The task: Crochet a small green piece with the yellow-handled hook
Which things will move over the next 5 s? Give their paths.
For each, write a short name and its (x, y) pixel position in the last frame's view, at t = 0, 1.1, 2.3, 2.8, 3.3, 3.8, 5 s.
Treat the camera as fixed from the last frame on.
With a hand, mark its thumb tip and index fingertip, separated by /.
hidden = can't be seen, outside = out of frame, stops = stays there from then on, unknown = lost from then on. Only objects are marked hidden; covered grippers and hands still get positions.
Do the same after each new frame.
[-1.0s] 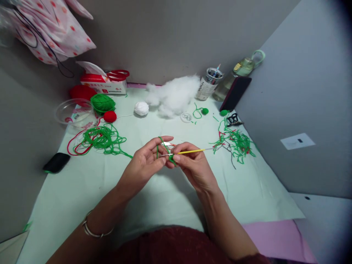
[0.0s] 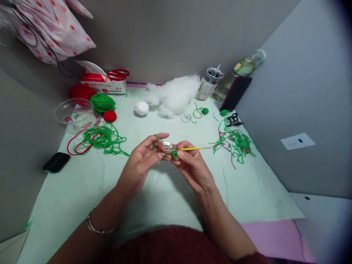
yellow-handled crochet hook: (191, 149) (199, 162) (205, 153) (205, 169) (207, 172) (200, 178) (204, 149)
left hand: (167, 151)/(169, 136) (174, 153)/(169, 138) (168, 150)/(167, 135) (168, 150)/(165, 136) (172, 153)/(169, 136) stops
right hand: (175, 151)/(178, 151) (175, 152)/(179, 153) (189, 152)/(181, 151) (182, 158)/(172, 156) (184, 157)/(174, 157) (178, 161)/(168, 155) (187, 148)/(180, 148)

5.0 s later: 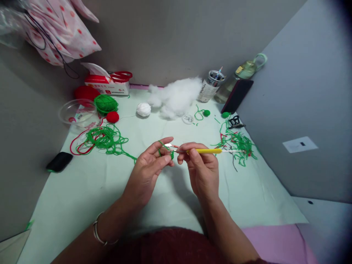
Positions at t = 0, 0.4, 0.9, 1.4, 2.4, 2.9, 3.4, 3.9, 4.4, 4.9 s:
yellow-handled crochet hook: (206, 151) (216, 152) (212, 153) (203, 154) (205, 146) (208, 149) (202, 149) (200, 155) (201, 156) (206, 148)
left hand: (173, 154)/(172, 139) (171, 153)/(171, 140) (172, 154)/(171, 140) (175, 156)/(166, 131) (171, 155)/(169, 136) (171, 155)/(169, 137) (173, 154)/(168, 136) (174, 157)/(163, 133) (174, 156)/(171, 137) (172, 155)/(171, 138)
right hand: (189, 150)/(182, 149) (199, 149)/(190, 152) (193, 153)/(185, 154) (187, 153)/(180, 153) (198, 144)/(187, 151) (198, 147)/(186, 153) (191, 146)/(182, 151) (181, 153)/(174, 153) (187, 151)/(180, 152) (194, 147)/(184, 152)

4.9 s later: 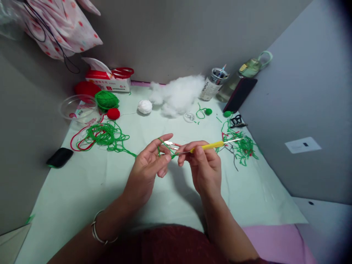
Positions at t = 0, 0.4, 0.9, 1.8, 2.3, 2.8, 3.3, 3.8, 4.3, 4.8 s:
yellow-handled crochet hook: (209, 146) (216, 147) (213, 150) (199, 150) (197, 152) (194, 150) (197, 149) (200, 149) stops
left hand: (174, 153)/(173, 135) (171, 151)/(171, 137) (173, 151)/(173, 139) (179, 158)/(163, 128) (176, 153)/(166, 130) (178, 154)/(160, 126) (172, 149)/(160, 129) (180, 154)/(161, 128) (176, 153)/(159, 128) (176, 153)/(158, 128)
right hand: (197, 144)/(186, 150) (202, 144)/(193, 145) (197, 148)/(187, 150) (186, 149)/(180, 150) (176, 154)/(181, 153) (175, 155)/(180, 152) (179, 152)/(184, 151) (182, 150)/(181, 149) (184, 149)/(181, 147) (187, 146)/(183, 146)

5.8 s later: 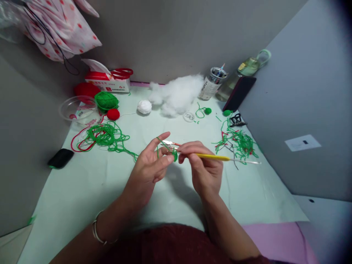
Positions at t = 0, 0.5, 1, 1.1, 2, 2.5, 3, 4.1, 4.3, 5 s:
yellow-handled crochet hook: (211, 157) (222, 155) (212, 154) (211, 155) (201, 190) (214, 169) (188, 187) (213, 154) (210, 155) (218, 153)
left hand: (177, 154)/(171, 134) (173, 153)/(177, 140) (178, 153)/(176, 138) (178, 153)/(176, 137) (176, 153)/(173, 139) (175, 153)/(175, 140) (176, 154)/(177, 141) stops
right hand: (192, 153)/(184, 152) (196, 152)/(188, 151) (191, 150)/(184, 149) (190, 151)/(183, 149) (178, 165)/(171, 157) (189, 160)/(180, 157) (178, 160)/(171, 154) (194, 152)/(185, 152) (190, 152)/(181, 151) (196, 153)/(185, 152)

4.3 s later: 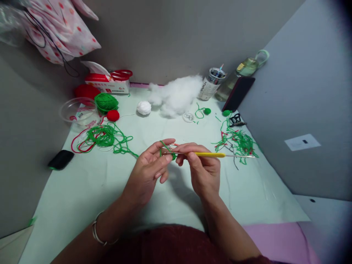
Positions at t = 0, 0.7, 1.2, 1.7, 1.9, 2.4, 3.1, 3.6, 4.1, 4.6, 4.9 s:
yellow-handled crochet hook: (208, 155) (216, 153) (219, 158) (214, 150) (187, 185) (206, 163) (207, 157) (213, 152) (212, 148) (219, 162) (208, 161)
small green crochet piece: (173, 156) (172, 155) (169, 152) (172, 157) (169, 156) (174, 156) (173, 154) (166, 152) (174, 157) stops
left hand: (177, 154)/(175, 142) (176, 154)/(176, 143) (174, 151)/(175, 142) (174, 155)/(175, 142) (174, 154)/(171, 138) (176, 155)/(174, 142) (178, 153)/(175, 139) (170, 152)/(170, 143) (174, 153)/(175, 144) (175, 154)/(177, 144) (177, 155)/(176, 141)
right hand: (188, 153)/(180, 151) (194, 153)/(183, 153) (190, 154)/(182, 152) (193, 152)/(183, 154) (176, 163)/(168, 158) (179, 158)/(172, 154) (184, 154)/(179, 152) (193, 149)/(187, 149) (197, 150)/(188, 151) (189, 157)/(181, 154) (182, 157)/(174, 153)

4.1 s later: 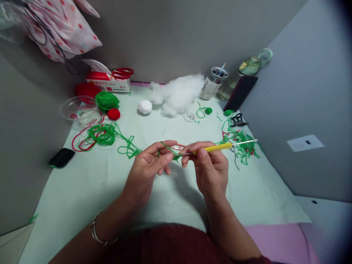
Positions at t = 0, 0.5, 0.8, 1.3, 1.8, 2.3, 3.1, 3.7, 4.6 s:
yellow-handled crochet hook: (215, 148) (221, 162) (210, 161) (208, 158) (215, 170) (217, 155) (205, 175) (210, 145) (217, 165)
right hand: (199, 149)/(189, 151) (190, 156)/(182, 153) (183, 156)/(176, 153) (189, 152)/(181, 152) (186, 163)/(176, 159) (197, 151)/(190, 150) (185, 157)/(179, 152) (197, 145)/(188, 149) (189, 157)/(181, 153)

